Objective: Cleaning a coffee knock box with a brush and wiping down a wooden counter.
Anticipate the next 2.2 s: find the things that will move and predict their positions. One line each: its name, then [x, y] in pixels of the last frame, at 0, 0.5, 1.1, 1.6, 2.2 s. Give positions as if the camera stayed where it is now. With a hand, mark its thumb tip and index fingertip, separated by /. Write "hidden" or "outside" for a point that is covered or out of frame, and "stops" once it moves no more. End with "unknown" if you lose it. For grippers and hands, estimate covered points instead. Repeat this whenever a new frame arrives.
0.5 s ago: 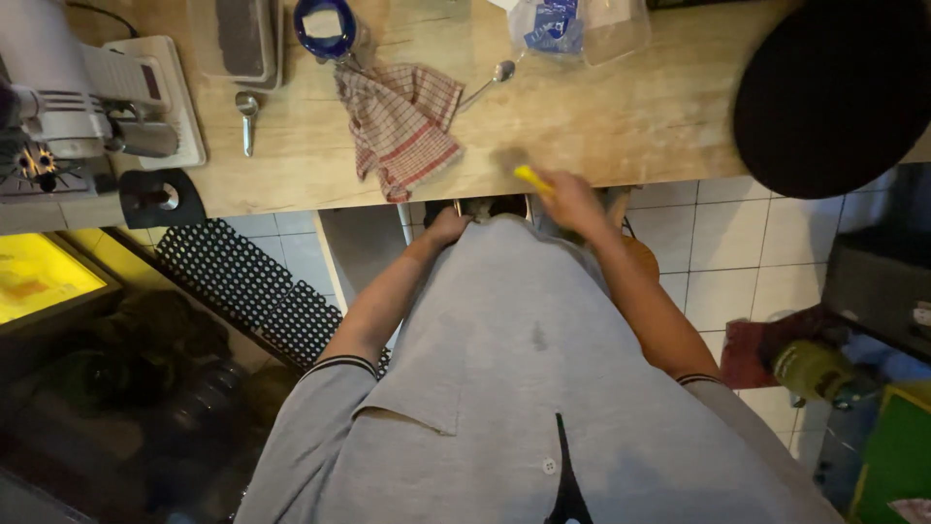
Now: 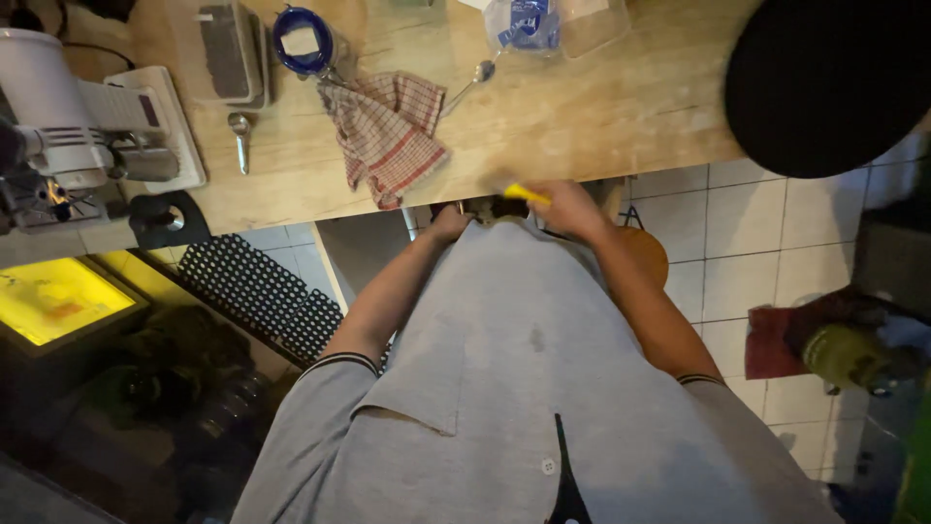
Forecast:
yellow-handled brush: [518, 191] [509, 205] [521, 173] [548, 138] [574, 118]
right hand: [535, 204]/[529, 187] [530, 208]/[522, 197] [541, 191]/[535, 171] [557, 169]/[557, 146] [577, 154]/[581, 123]

